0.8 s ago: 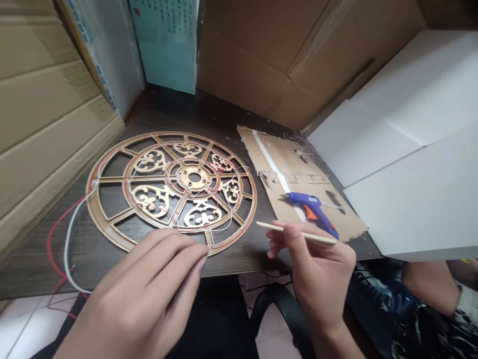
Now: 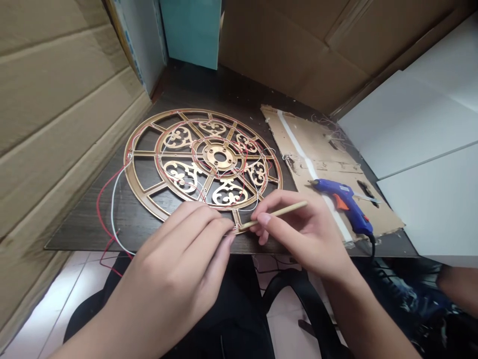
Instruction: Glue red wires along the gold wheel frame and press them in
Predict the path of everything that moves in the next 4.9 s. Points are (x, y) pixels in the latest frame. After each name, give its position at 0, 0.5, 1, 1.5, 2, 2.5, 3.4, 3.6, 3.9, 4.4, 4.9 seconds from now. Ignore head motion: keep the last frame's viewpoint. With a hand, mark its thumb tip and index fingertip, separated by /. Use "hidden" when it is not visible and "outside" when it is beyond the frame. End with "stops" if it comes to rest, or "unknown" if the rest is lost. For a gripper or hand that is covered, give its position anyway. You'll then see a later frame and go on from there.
thin wooden stick: (273, 214) (267, 210) (255, 198) (257, 199) (260, 195) (264, 205) (268, 213) (267, 212) (267, 213) (268, 212) (271, 213)
right hand: (254, 216)/(254, 226) (246, 214)/(251, 224) (239, 201)/(244, 209) (244, 201)/(249, 211) (245, 196)/(253, 206) (248, 208)/(255, 219) (248, 218)/(252, 225) (248, 218)/(252, 226) (248, 217)/(253, 226) (248, 214)/(253, 226) (251, 213)/(257, 229)

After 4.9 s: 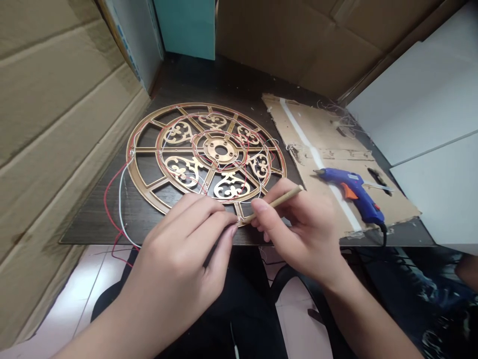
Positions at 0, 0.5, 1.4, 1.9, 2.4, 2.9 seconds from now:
thin wooden stick: (273, 203) (268, 206) (267, 201) (269, 201) (267, 197) (274, 192)
right hand: (252, 204)/(260, 220) (247, 208)/(255, 225) (245, 205)/(254, 220) (249, 203)/(254, 215) (249, 200)/(256, 212) (258, 193)/(263, 204)

